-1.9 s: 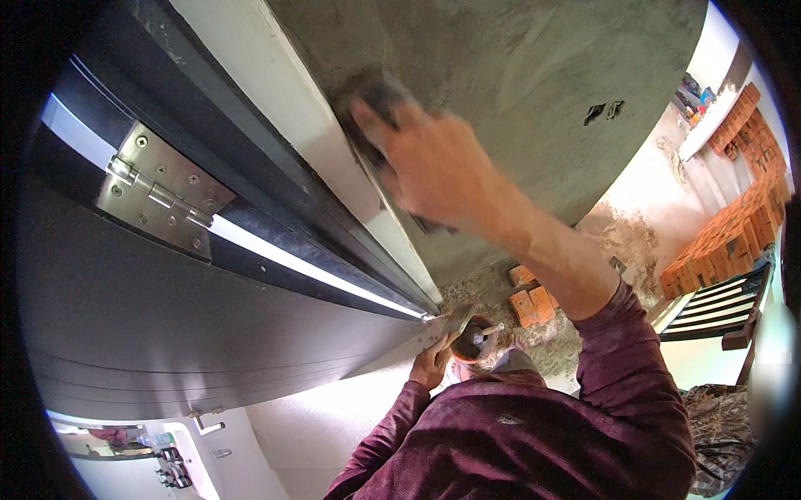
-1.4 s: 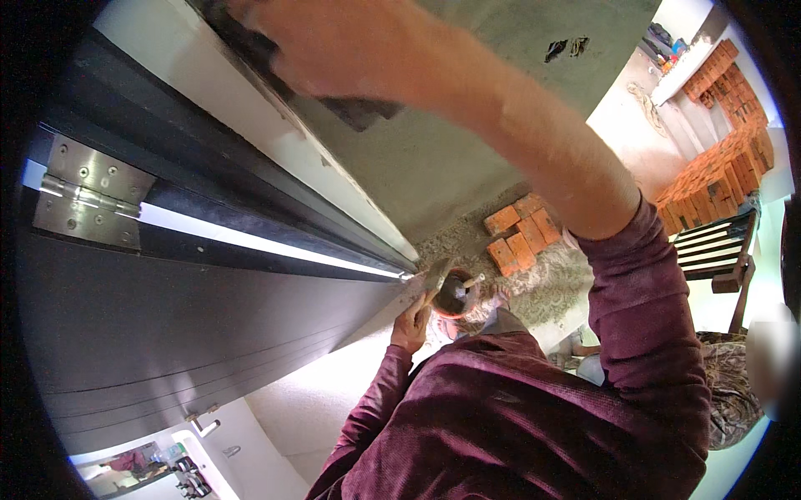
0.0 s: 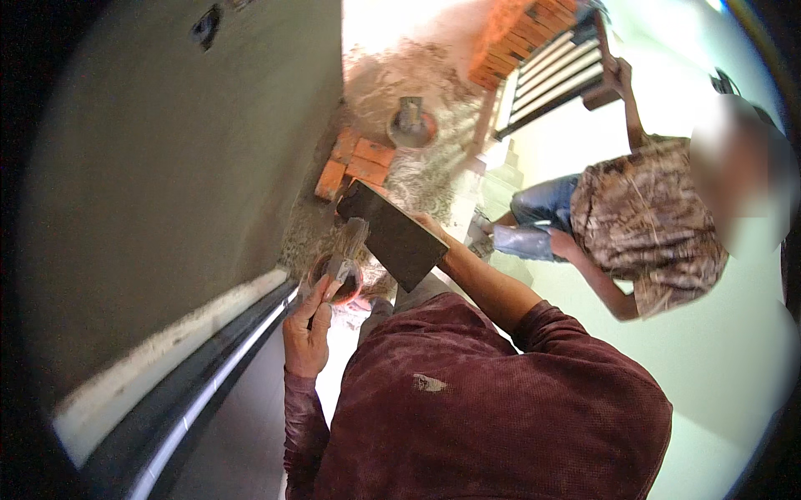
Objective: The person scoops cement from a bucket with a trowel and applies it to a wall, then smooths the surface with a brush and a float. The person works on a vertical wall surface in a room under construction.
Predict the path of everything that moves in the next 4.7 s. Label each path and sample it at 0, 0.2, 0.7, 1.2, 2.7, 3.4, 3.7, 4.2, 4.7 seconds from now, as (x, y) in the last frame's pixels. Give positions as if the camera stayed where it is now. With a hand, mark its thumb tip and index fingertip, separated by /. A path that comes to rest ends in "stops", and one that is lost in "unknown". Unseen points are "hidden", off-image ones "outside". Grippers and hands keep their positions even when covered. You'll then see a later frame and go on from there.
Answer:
dark rectangular plastering float: (392, 235) (425, 225) (447, 165) (433, 146) hidden hidden (118, 344) hidden (155, 324)
wooden-handled paint brush: (345, 254) (375, 237) (418, 134) (395, 123) (298, 318) (302, 322) (308, 320) (299, 318) (295, 317)
left hand: (323, 305)/(324, 282) (349, 278)/(351, 255) (401, 154)/(403, 142) (389, 133)/(391, 133) (318, 333)/(310, 324) (310, 338)/(306, 327) (323, 342)/(313, 328) (312, 339)/(310, 331) (310, 341)/(305, 328)
right hand: (399, 218)/(383, 218) (434, 209)/(418, 211) (458, 150)/(440, 141) (435, 135)/(431, 137) unknown

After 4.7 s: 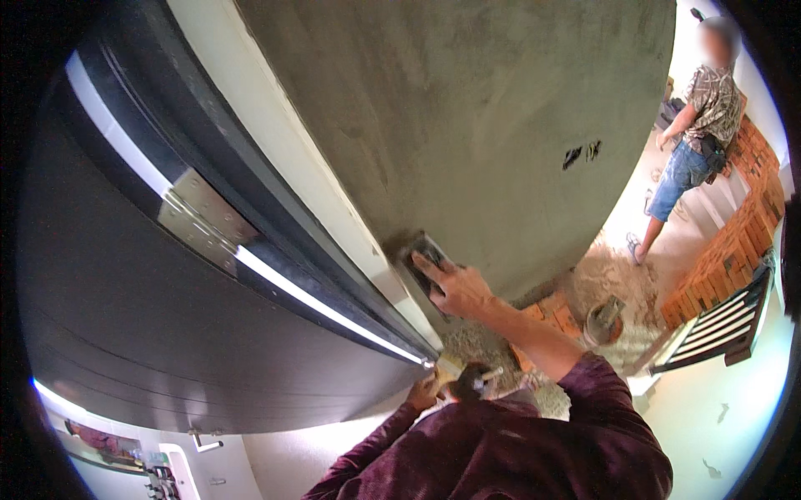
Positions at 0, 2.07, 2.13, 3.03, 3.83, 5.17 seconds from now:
dark rectangular plastering float: (428, 265) (377, 155) (369, 174) (344, 116) (347, 150) (376, 159)
wooden-handled paint brush: (444, 371) (444, 366) (442, 367) (449, 350) (438, 367) (446, 364)
left hand: (436, 394)/(442, 384) (442, 387)/(441, 385) (442, 392)/(439, 385) (447, 382)/(447, 372) (431, 387)/(438, 370) (439, 390)/(444, 377)
right hand: (422, 285)/(403, 248) (382, 191)/(354, 156) (376, 200)/(350, 166) (351, 148)/(323, 102) (349, 181)/(318, 137) (374, 173)/(347, 139)

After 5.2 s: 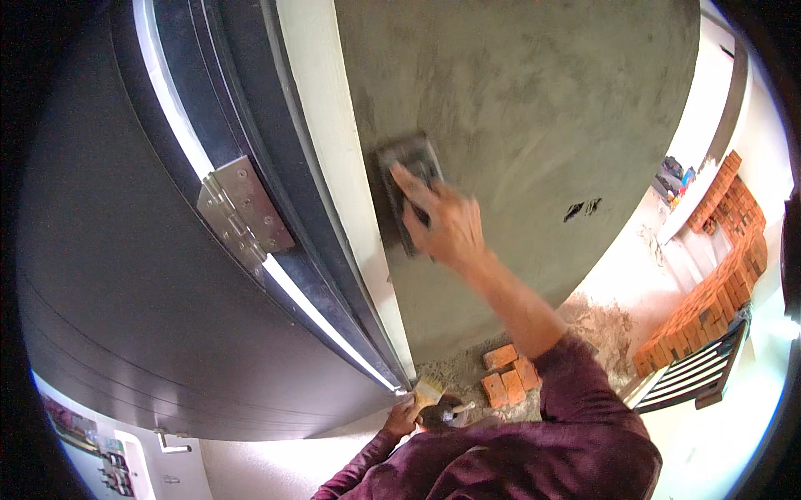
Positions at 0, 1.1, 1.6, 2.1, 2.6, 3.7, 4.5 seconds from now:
dark rectangular plastering float: (414, 190) hidden (425, 234) (420, 193) (427, 196) (440, 175) (462, 41)
wooden-handled paint brush: (425, 392) (426, 382) (409, 399) (417, 394) (432, 380) (419, 328) (434, 307)
left hand: (417, 418)/(422, 405) (420, 408)/(425, 397) (402, 429)/(403, 422) (405, 420)/(415, 410) (422, 401)/(425, 394) (421, 375)/(408, 350) (441, 356)/(426, 330)
right hand: (407, 203)/(392, 164) outside (424, 250)/(415, 217) (415, 211)/(405, 170) (425, 212)/(415, 179) (452, 183)/(422, 156) (454, 49)/(433, 15)

